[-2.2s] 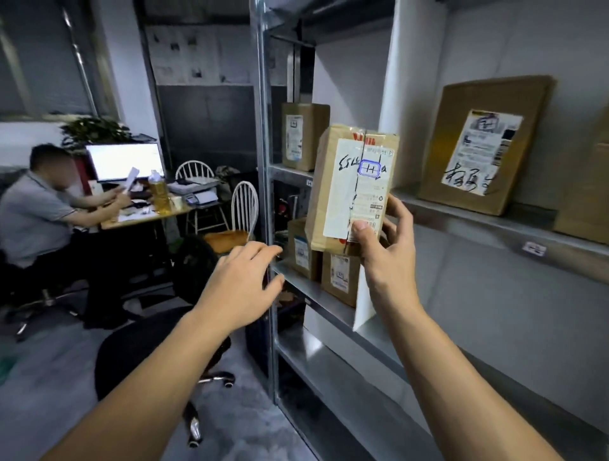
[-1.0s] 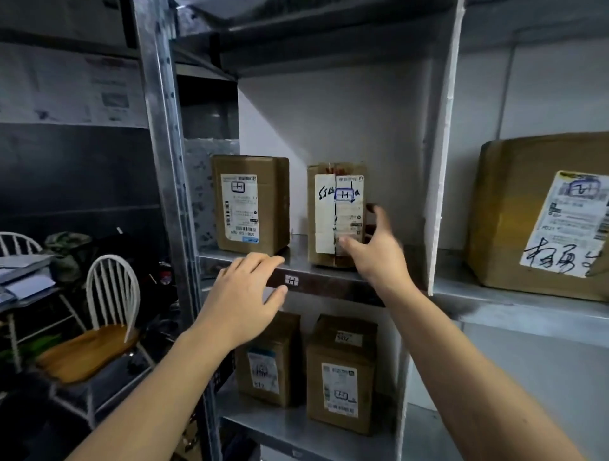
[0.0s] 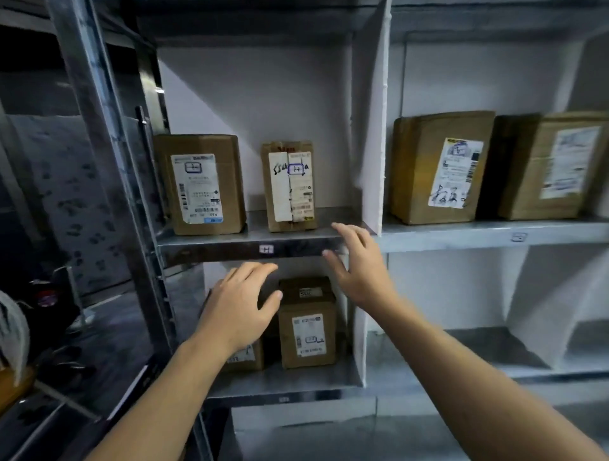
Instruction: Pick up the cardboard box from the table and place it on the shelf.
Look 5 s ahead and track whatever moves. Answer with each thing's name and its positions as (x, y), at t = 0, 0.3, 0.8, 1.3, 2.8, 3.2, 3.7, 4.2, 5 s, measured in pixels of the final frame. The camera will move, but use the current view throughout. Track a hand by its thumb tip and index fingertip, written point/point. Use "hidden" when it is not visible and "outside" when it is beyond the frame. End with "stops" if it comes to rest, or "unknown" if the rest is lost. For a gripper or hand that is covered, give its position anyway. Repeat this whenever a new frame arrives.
left hand: (281, 287)/(277, 260) (353, 341)/(351, 309) (603, 434)/(594, 396) outside outside outside outside outside outside
right hand: (325, 251)/(333, 222) (401, 341)/(409, 321) outside unknown

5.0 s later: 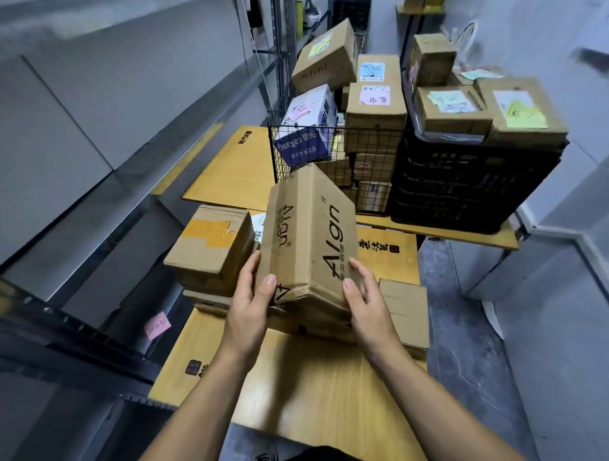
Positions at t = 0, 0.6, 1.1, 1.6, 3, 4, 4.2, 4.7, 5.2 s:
cardboard box printed Algn: (308, 242) (328, 239) (284, 252) (129, 356) hidden hidden hidden hidden hidden
left hand: (276, 275)/(261, 250) (300, 286)/(296, 261) (268, 307)/(240, 273) (125, 449)/(69, 417) unknown
right hand: (341, 278)/(343, 257) (354, 272)/(368, 243) (341, 275)/(341, 244) (186, 400)/(189, 324) unknown

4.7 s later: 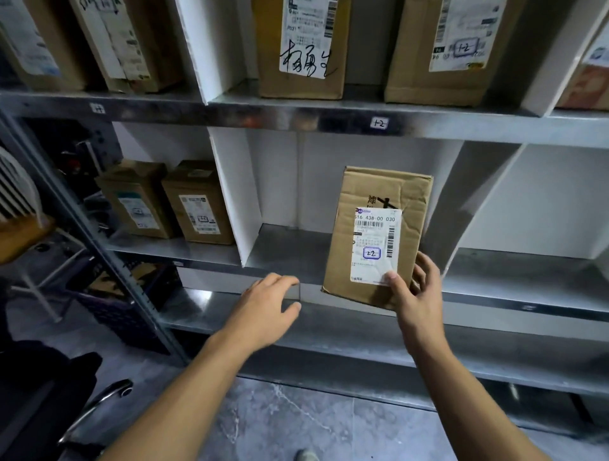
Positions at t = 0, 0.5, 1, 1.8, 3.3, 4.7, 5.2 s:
cardboard box printed Algn: (378, 238) (329, 205) (299, 203) (292, 203) (300, 213) stops
left hand: (299, 297)/(298, 274) (282, 255)/(279, 239) (267, 254)/(264, 241) (258, 253)/(256, 240) (462, 410)/(473, 392) outside outside
right hand: (389, 272)/(413, 251) (340, 230)/(358, 215) (310, 232)/(328, 215) (302, 240)/(318, 218) outside outside outside

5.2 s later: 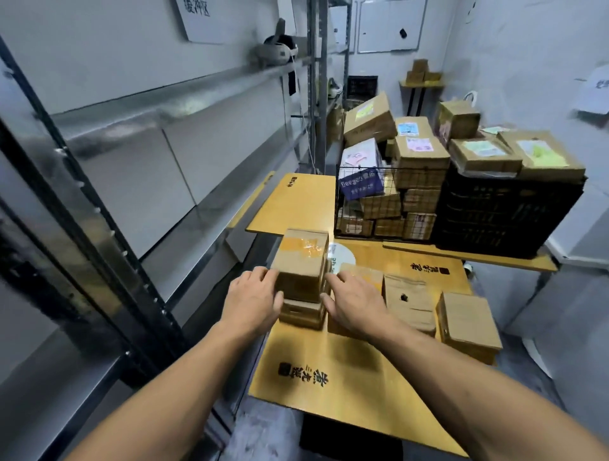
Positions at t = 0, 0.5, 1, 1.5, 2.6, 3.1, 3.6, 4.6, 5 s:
cardboard box with orange tape stripe: (302, 263) (302, 263) (311, 255) (300, 237) (163, 328) outside hidden hidden hidden
left hand: (282, 286)/(278, 266) (291, 265)/(284, 251) (293, 255)/(289, 242) (287, 251)/(273, 236) (150, 390)/(108, 369) unknown
right hand: (320, 292)/(326, 276) (310, 265)/(317, 251) (325, 252)/(330, 246) (329, 251)/(325, 236) (213, 325)/(204, 298) outside unknown

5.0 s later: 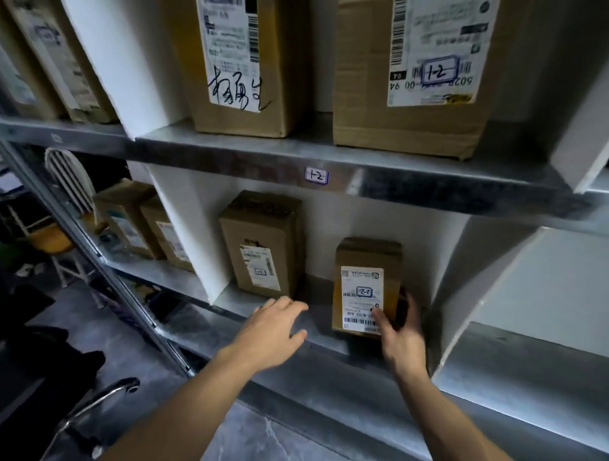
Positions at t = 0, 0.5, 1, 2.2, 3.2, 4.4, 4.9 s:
cardboard box with orange tape stripe: (367, 287) (360, 286) (357, 278) hidden hidden hidden hidden
left hand: (306, 325)/(308, 298) (307, 320)/(312, 298) (308, 331)/(314, 312) unknown
right hand: (377, 310)/(401, 290) (364, 320)/(386, 309) (364, 312)/(391, 290) unknown

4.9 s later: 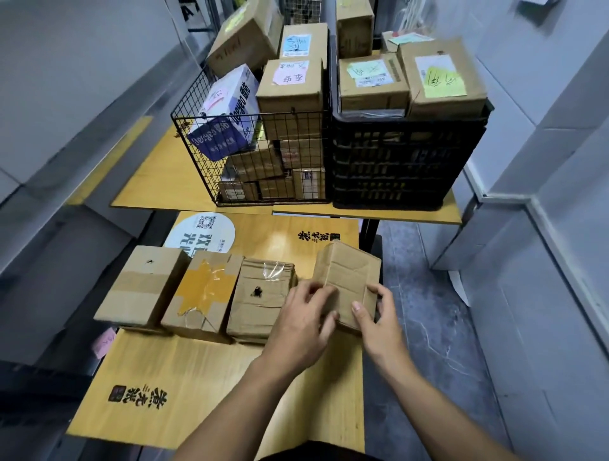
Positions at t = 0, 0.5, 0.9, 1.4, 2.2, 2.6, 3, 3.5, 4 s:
small cardboard box with label marked 2-4: (346, 283) (309, 289) (195, 357) outside hidden hidden hidden outside outside
left hand: (336, 309)/(333, 283) (284, 312)/(275, 283) (188, 406)/(165, 363) outside unknown
right hand: (352, 302)/(363, 285) (323, 312)/(329, 288) (210, 376)/(220, 336) outside unknown

